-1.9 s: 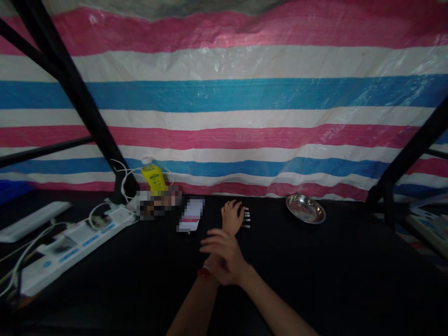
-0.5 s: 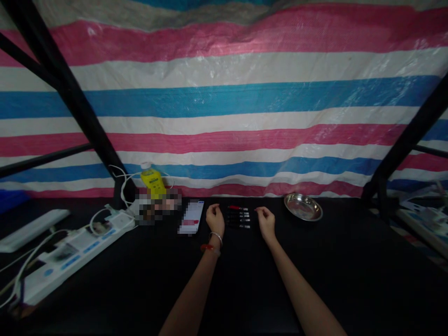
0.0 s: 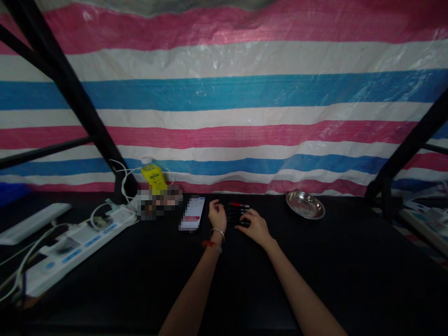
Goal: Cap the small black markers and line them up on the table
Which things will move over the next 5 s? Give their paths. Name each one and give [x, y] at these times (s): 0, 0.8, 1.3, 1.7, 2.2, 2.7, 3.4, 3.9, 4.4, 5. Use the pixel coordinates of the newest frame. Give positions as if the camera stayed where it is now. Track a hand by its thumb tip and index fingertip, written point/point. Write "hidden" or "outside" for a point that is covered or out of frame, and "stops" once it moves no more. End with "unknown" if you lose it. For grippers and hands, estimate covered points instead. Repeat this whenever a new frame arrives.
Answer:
black marker pen: [237, 211] [240, 209] [245, 211] [246, 210] [246, 211] [244, 210] [244, 210] [243, 211] [244, 210] hidden
left hand: [219, 205]/[219, 201] [233, 205]/[233, 199] [242, 209]/[243, 201] [242, 208]/[242, 203] [243, 210]/[239, 200] [236, 207]/[235, 202] [246, 211]/[243, 219] [252, 222]/[241, 220] [254, 220]/[245, 218] [257, 222]/[261, 214]
right hand: [237, 228]/[240, 222] [246, 210]/[245, 211] [247, 209]/[247, 214] [248, 208]/[247, 215] [248, 208]/[245, 213] [253, 205]/[248, 208] [251, 208]/[249, 210] [271, 206]/[267, 207] [264, 204]/[263, 199] [262, 206]/[256, 204]

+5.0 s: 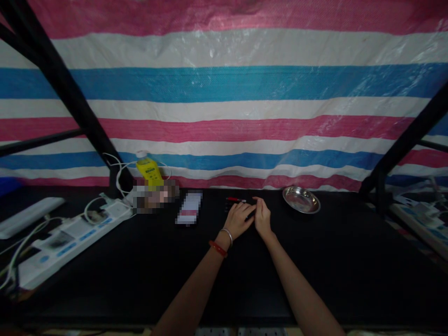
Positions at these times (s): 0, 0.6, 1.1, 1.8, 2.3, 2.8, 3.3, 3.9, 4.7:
left hand: [253, 216]/[257, 208] [255, 215]/[256, 216] [256, 218]/[260, 217] [256, 219]/[259, 219] [235, 201]/[237, 197] [214, 199]/[216, 198] [216, 199]/[218, 198] [223, 201]/[224, 198] [225, 200]/[227, 198]
right hand: [258, 201]/[252, 199] [260, 199]/[254, 204] [267, 204]/[265, 199] [263, 207]/[261, 202] [264, 201]/[263, 199] [249, 207]/[248, 204] [245, 211]/[243, 209] [247, 212]/[245, 210] [247, 206]/[247, 208]

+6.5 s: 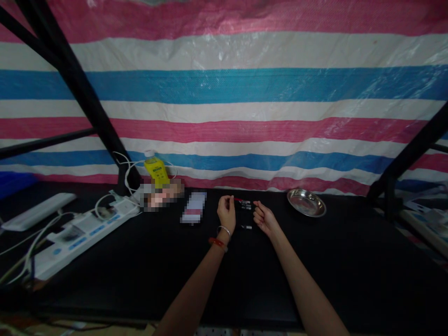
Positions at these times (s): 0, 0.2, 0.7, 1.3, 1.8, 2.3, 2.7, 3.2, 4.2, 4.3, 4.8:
black marker pen: [242, 208] [245, 208] [245, 220] stops
left hand: [233, 197]/[233, 200] [240, 199]/[238, 202] [236, 205]/[241, 204] [235, 207]/[238, 210] [235, 207]/[236, 209] [235, 205]/[235, 206] [234, 205]/[236, 205] [233, 204]/[234, 200] [233, 204]/[234, 202] [235, 205]/[235, 203] [236, 208]/[237, 207]
right hand: [257, 201]/[254, 203] [263, 199]/[259, 201] [283, 201]/[278, 199] [261, 206]/[261, 202] [253, 208]/[259, 206] [256, 210]/[260, 204] [253, 209]/[252, 205] [257, 210]/[257, 210] [238, 220]/[236, 215] [240, 217]/[238, 212] [252, 212]/[249, 206]

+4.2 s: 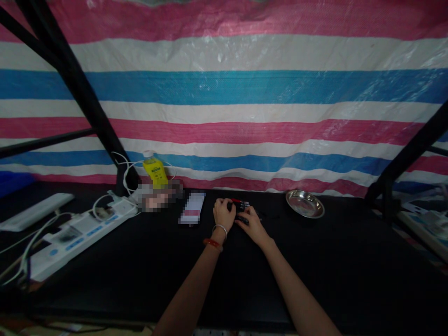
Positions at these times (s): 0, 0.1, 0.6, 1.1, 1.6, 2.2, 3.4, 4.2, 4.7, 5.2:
left hand: [232, 205]/[232, 203] [234, 206]/[234, 204] [234, 209]/[235, 208] [231, 201]/[230, 197] [241, 203]/[235, 191] [240, 206]/[242, 195] [231, 206]/[235, 204] [242, 212]/[243, 210] [248, 213]/[243, 211] [244, 211]/[241, 210]
right hand: [236, 221]/[235, 216] [238, 218]/[236, 213] [250, 213]/[248, 207] [251, 207]/[250, 206] [250, 206]/[249, 206] [251, 206]/[250, 204] [253, 206]/[251, 206] [259, 208]/[258, 207] [257, 211]/[256, 212] [251, 216]/[258, 205]

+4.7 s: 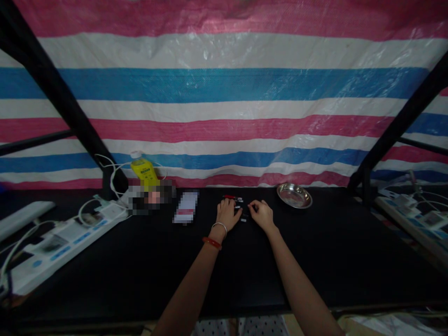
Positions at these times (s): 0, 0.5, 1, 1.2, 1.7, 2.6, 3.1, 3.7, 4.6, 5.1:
left hand: [241, 209]/[236, 207] [237, 207]/[234, 206] [236, 206]/[235, 206] [238, 207]/[236, 207] [243, 209]/[239, 207] [237, 205]/[235, 199] [229, 205]/[231, 202] [227, 206]/[232, 202] [227, 201]/[230, 192] [232, 203]/[235, 189]
right hand: [250, 206]/[249, 207] [244, 211]/[251, 200] [246, 207]/[257, 198] [251, 206]/[256, 199] [256, 205]/[253, 201] [244, 209]/[241, 207] [245, 210]/[241, 209] [250, 206]/[246, 202] [249, 201]/[247, 199] [244, 203]/[242, 203]

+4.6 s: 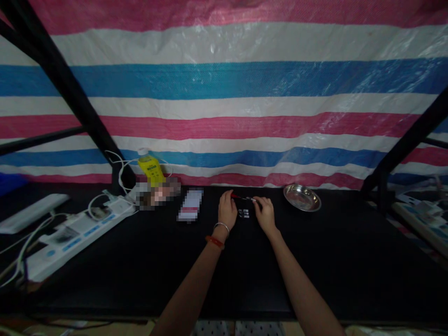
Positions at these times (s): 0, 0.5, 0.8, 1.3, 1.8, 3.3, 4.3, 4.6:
red marker pen: [241, 198] [240, 197] [239, 199] [240, 199] [237, 197] [237, 196] [238, 193] [238, 188]
left hand: [232, 201]/[235, 191] [237, 202]/[240, 188] [236, 202]/[243, 194] [235, 202]/[242, 193] [230, 202]/[232, 194] [242, 205]/[244, 202] [233, 199]/[235, 195] [230, 197]/[228, 190]
right hand: [254, 201]/[252, 199] [248, 203]/[247, 203] [244, 205]/[244, 207] [248, 202]/[244, 209] [253, 198]/[254, 206] [255, 206]/[260, 209] [244, 196]/[242, 191] [242, 191]/[241, 191]

